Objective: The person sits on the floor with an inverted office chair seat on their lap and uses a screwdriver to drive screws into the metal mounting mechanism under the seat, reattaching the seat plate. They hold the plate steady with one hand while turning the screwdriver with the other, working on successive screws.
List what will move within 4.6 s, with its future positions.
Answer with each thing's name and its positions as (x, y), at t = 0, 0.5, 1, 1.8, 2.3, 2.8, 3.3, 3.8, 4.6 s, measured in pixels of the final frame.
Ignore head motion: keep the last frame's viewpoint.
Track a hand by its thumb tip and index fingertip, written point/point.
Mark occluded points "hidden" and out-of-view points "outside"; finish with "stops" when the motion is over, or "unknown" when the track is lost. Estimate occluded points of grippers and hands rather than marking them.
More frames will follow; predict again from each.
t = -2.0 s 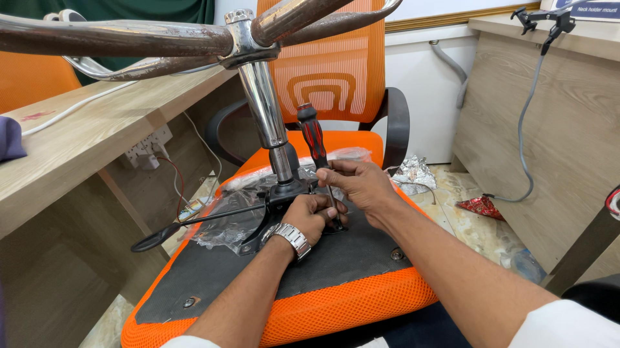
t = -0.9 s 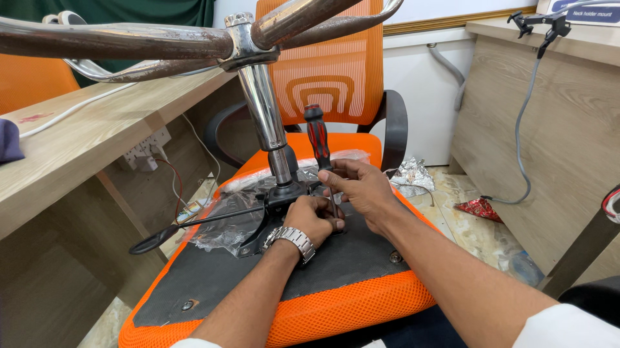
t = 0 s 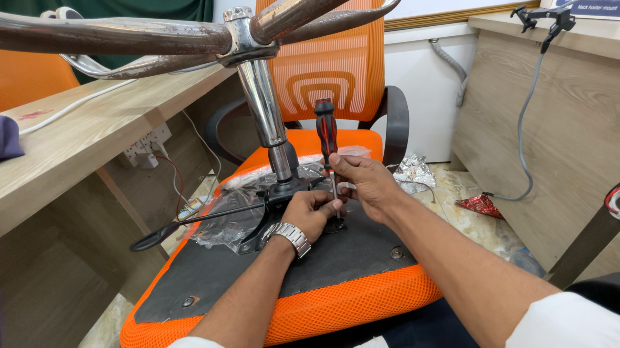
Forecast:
red and black screwdriver: (329, 148) (336, 146) (338, 145) (331, 146) (326, 146) (326, 145) (331, 145) (334, 143) (349, 143)
left hand: (344, 204)/(345, 205) (348, 209)/(343, 207) (348, 214)/(343, 208) (344, 211)/(338, 207) (342, 212)/(337, 209) (344, 213)/(338, 211) (344, 216)/(337, 212) (342, 213)/(339, 208) (341, 210)/(345, 206)
right hand: (334, 155)/(328, 170) (334, 155)/(328, 166) (336, 158)/(330, 162) (334, 160)/(329, 164) (333, 162)/(326, 157) (333, 162)/(328, 158) (337, 156)/(330, 162) (339, 155)/(332, 162) (344, 149)/(327, 160)

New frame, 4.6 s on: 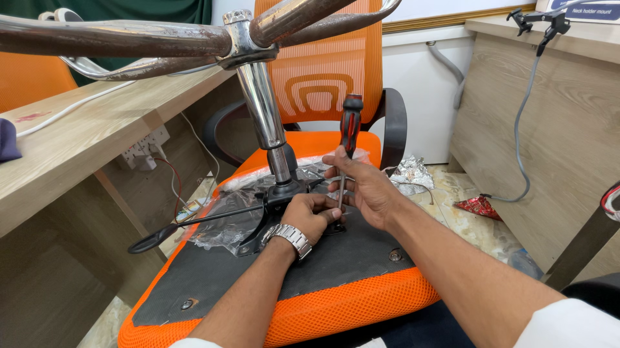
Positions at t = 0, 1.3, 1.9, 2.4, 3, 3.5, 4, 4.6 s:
red and black screwdriver: (348, 145) (328, 146) (328, 145) (331, 143) (328, 145) (337, 145) (326, 145) (324, 144)
left hand: (340, 212)/(343, 208) (342, 216)/(333, 214) (343, 207)/(348, 206) (343, 213)/(346, 209) (343, 225)/(343, 213) (341, 218)/(345, 208) (343, 210)/(340, 206) (343, 217)/(334, 214)
right hand: (343, 151)/(326, 162) (332, 163)/(326, 167) (334, 157)/(328, 166) (336, 157)/(329, 161) (339, 152)/(334, 164) (342, 150)/(335, 161) (339, 153)/(327, 163) (334, 155)/(327, 168)

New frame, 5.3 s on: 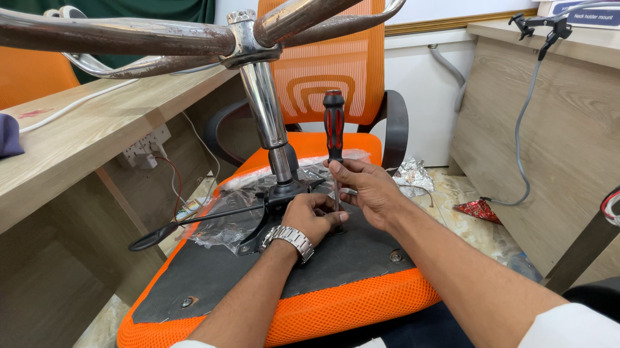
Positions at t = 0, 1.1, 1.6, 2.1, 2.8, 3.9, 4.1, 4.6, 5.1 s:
left hand: (343, 218)/(336, 213) (348, 227)/(347, 210) (346, 226)/(344, 213) (346, 227)/(344, 212) (345, 227)/(350, 208) (346, 229)/(346, 210) (347, 230)/(337, 217) (353, 230)/(334, 223) (349, 228)/(334, 222)
right hand: (334, 163)/(328, 170) (342, 152)/(328, 156) (334, 153)/(321, 160) (324, 157)/(321, 160) (334, 153)/(323, 158) (344, 150)/(334, 153) (339, 153)/(330, 158) stops

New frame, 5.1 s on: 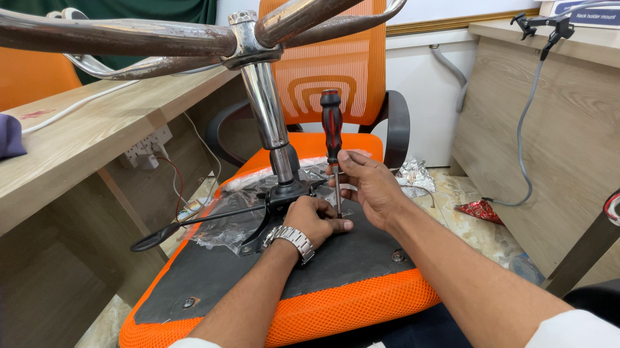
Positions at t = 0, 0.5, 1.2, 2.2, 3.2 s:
red and black screwdriver: (333, 144) (337, 145) (342, 144) (337, 142) (352, 141)
left hand: (349, 228)/(334, 222) (350, 230)/(334, 223) (349, 231)/(341, 219) (348, 225)/(342, 214) (335, 220)/(333, 195)

